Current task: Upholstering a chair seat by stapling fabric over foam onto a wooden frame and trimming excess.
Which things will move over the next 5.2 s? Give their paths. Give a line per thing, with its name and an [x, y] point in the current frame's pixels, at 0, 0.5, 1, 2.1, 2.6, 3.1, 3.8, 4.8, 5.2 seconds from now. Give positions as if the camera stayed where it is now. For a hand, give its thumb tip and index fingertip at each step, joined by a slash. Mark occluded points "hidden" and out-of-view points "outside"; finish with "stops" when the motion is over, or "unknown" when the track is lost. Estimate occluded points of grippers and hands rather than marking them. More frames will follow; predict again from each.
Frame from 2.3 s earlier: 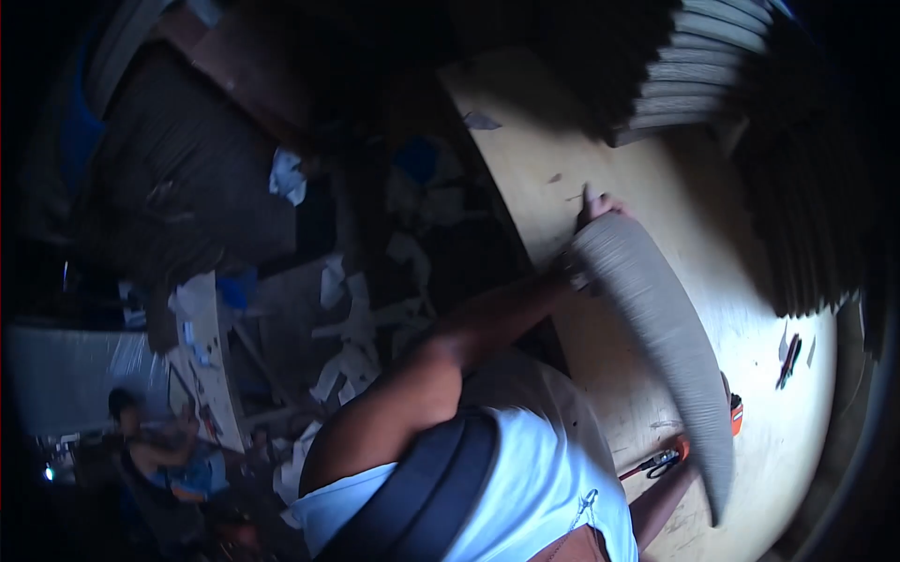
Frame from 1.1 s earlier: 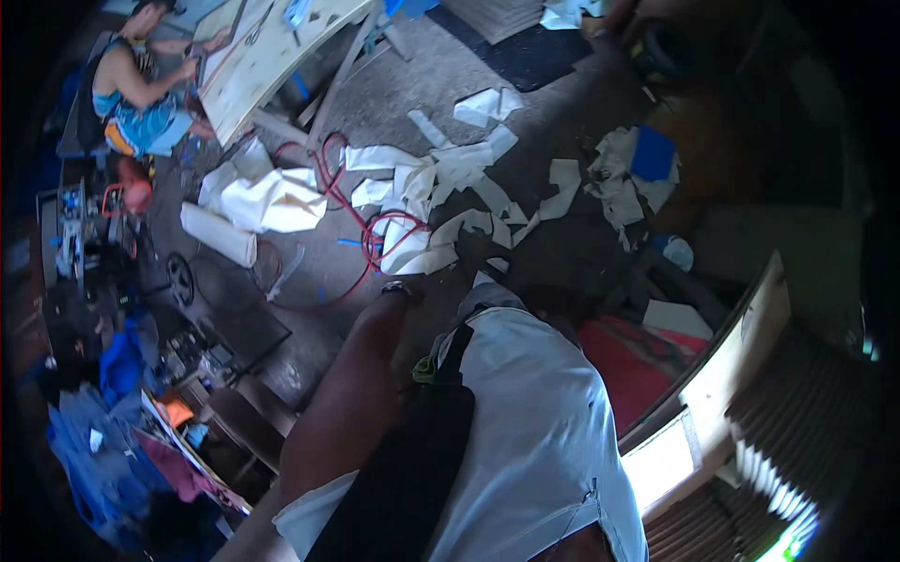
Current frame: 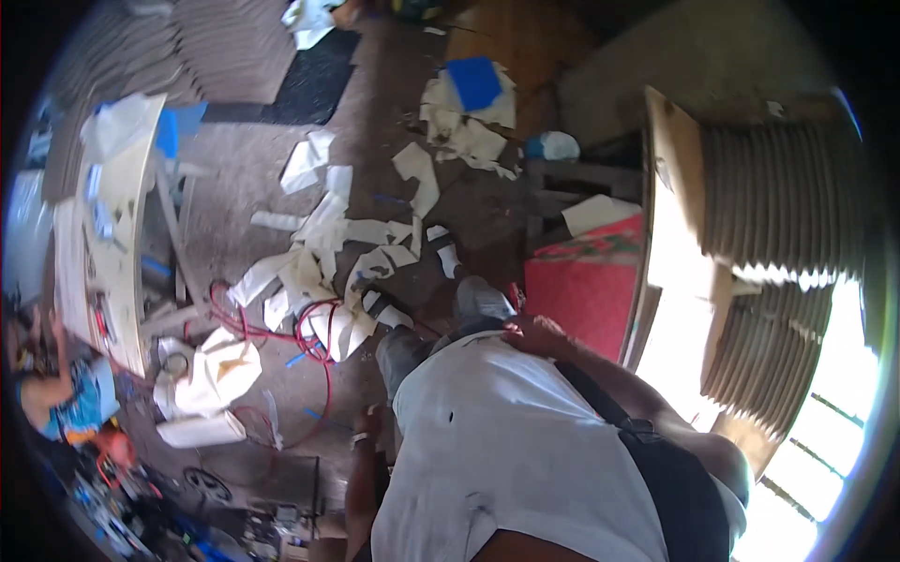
left hand: [376, 409]/[374, 406] [345, 288]/[341, 287] [461, 283]/[451, 278] [475, 217]/[473, 217] [434, 235]/[433, 238] [443, 359]/[445, 362] [296, 348]/[299, 352] [347, 304]/[349, 304] [297, 308]/[308, 310]
right hand: [503, 335]/[507, 331] [525, 338]/[523, 333] [637, 219]/[639, 207] [646, 143]/[665, 135] [642, 127]/[659, 119] [510, 210]/[508, 207] [400, 191]/[408, 185] [189, 246]/[194, 240] [174, 304]/[164, 307]

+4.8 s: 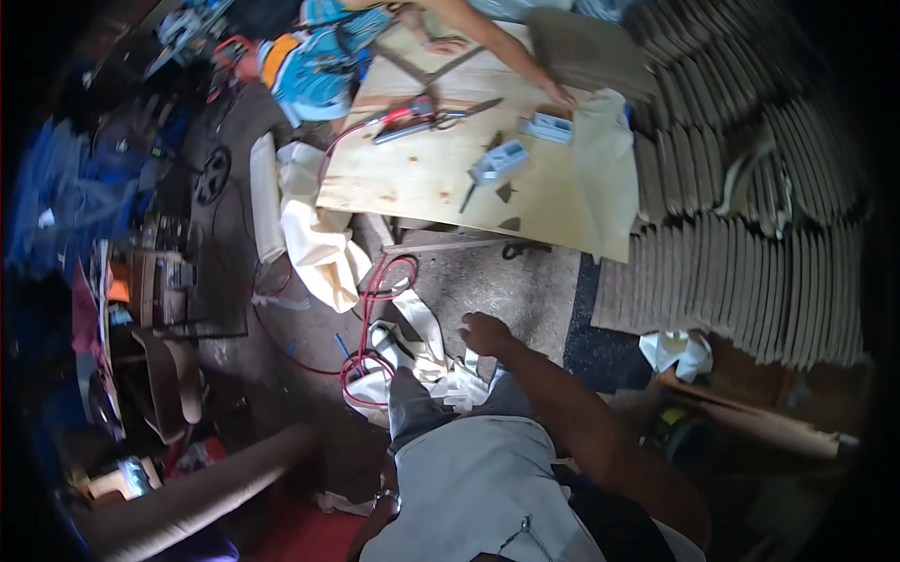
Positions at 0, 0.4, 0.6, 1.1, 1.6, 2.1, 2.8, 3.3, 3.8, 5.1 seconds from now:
roll of cream fabric: [309, 232] [309, 232] [309, 232] [309, 232] [312, 237] [316, 272] [306, 253] [283, 242] [297, 264] [327, 320]
left hand: [402, 449]/[401, 445] [395, 386]/[392, 388] [376, 349]/[371, 351] [335, 265]/[328, 272] [377, 357]/[378, 356] [377, 408]/[371, 406] [374, 366]/[369, 362] [300, 301]/[291, 298] [349, 348]/[341, 345] [466, 508]/[464, 504]
right hand: [459, 332]/[465, 324] [399, 286]/[395, 261] [402, 231]/[404, 192] [405, 233]/[402, 187] unknown

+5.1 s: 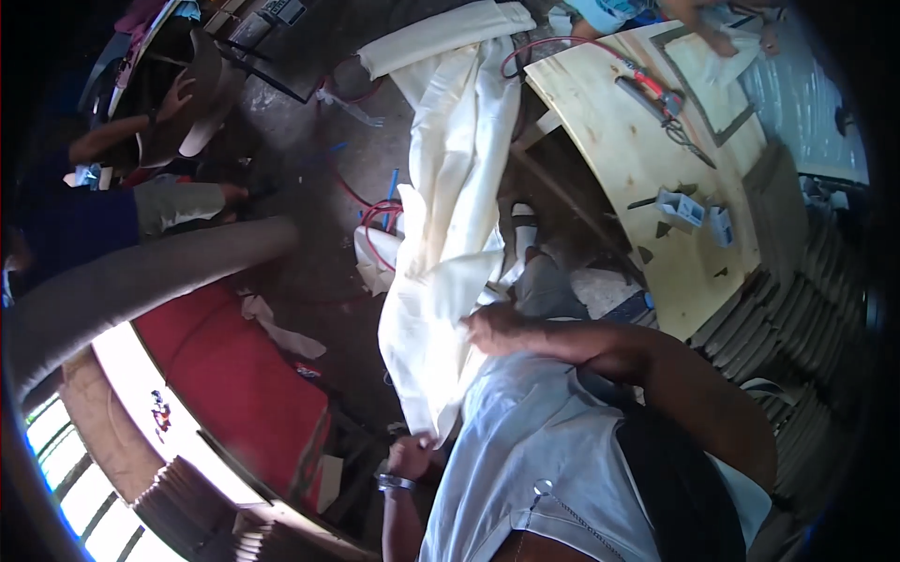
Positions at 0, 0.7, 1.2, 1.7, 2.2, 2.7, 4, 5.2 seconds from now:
roll of cream fabric: [453, 176] [507, 117] [494, 124] [486, 158] [483, 225] [504, 263] [503, 257] [495, 228]
metal scissors: [683, 138] [683, 138] [683, 156] [684, 172] [691, 180] [606, 209] [593, 237] [655, 164]
left hand: [428, 438]/[424, 430] [447, 394]/[436, 397] [495, 432]/[483, 432] [532, 433]/[522, 426] [580, 401]/[567, 388] [602, 394]/[597, 390] [610, 406]/[607, 405] [589, 416]/[583, 418]
right hand: [470, 340]/[475, 333] [621, 168]/[613, 176] [661, 153]/[663, 157] [667, 189]/[670, 195] [695, 189]/[699, 200] [638, 212]/[650, 197] [600, 232]/[626, 214] [662, 193]/[674, 182]

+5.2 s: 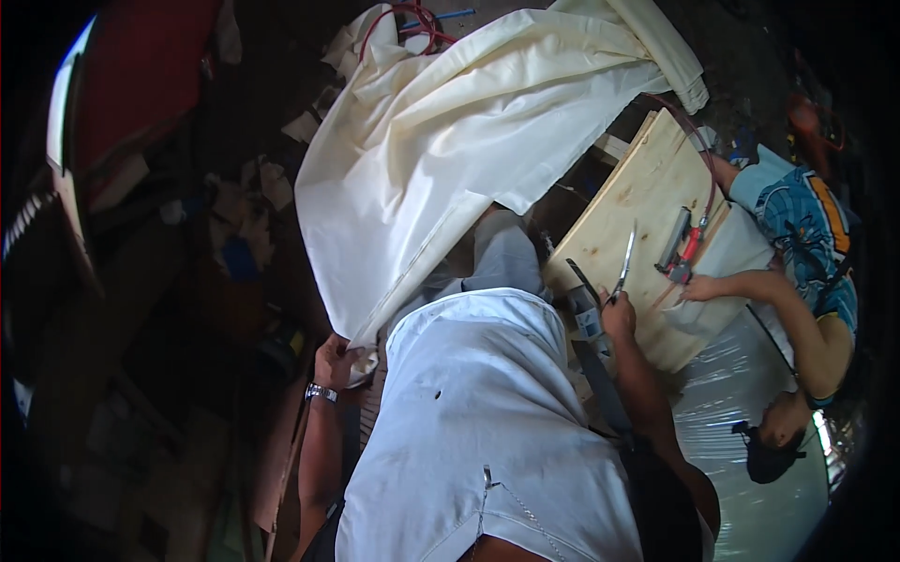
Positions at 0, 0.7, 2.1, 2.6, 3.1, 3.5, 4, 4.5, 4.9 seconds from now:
roll of cream fabric: [478, 133] [511, 124] [678, 50] [637, 53] [690, 8] [538, 29] [499, 60] [578, 45] [596, 46]
metal scissors: [623, 273] [628, 252] hidden hidden hidden hidden hidden hidden hidden
left hand: [357, 350]/[351, 345] [329, 363]/[330, 354] [578, 151]/[556, 128] [439, 191]/[425, 190] [187, 535]/[183, 530] [185, 522]/[181, 517] [242, 458]/[242, 460] [522, 156]/[493, 146] [419, 228]/[415, 226]
right hand: [598, 289]/[612, 296] [554, 224]/[574, 189] [587, 120]/[591, 120] [613, 119]/[608, 115] [700, 26]/[697, 17] [431, 196]/[437, 155] [457, 169]/[464, 161] [544, 129]/[550, 128] [558, 112]/[560, 110]

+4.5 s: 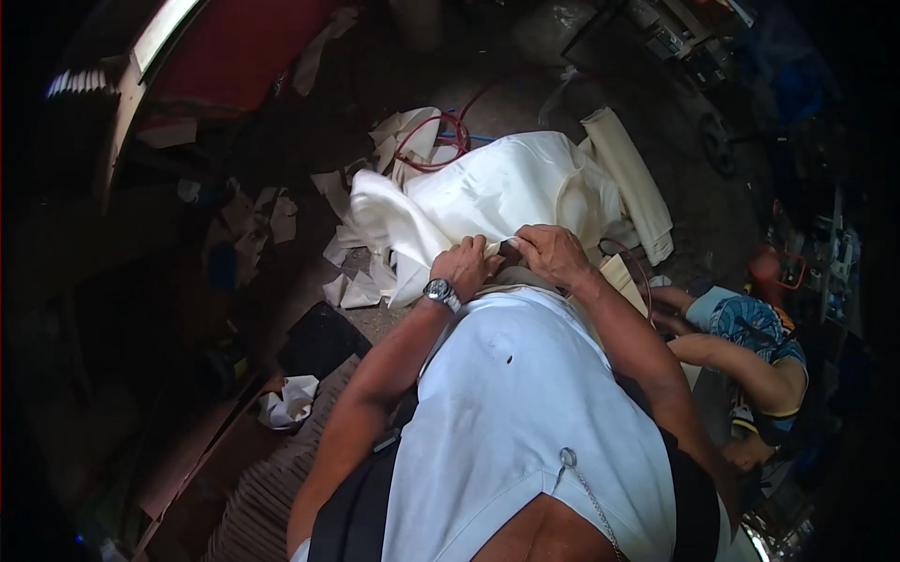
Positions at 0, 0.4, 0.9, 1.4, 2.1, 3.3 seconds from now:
roll of cream fabric: [548, 190] [560, 192] [608, 216] [596, 193] [609, 200] [480, 111]
cream fabric piece: hidden hidden [286, 360] [213, 360] [266, 419] [75, 351]
left hand: [494, 261]/[477, 249] [403, 292]/[400, 290] [159, 419]/[160, 423] [77, 436]/[71, 438] [135, 530]/[135, 533] unknown
right hand: [515, 243]/[520, 243] [528, 233]/[531, 233] [747, 208]/[750, 205] [446, 277]/[439, 254] [712, 234]/[721, 233] [330, 159]/[335, 148]

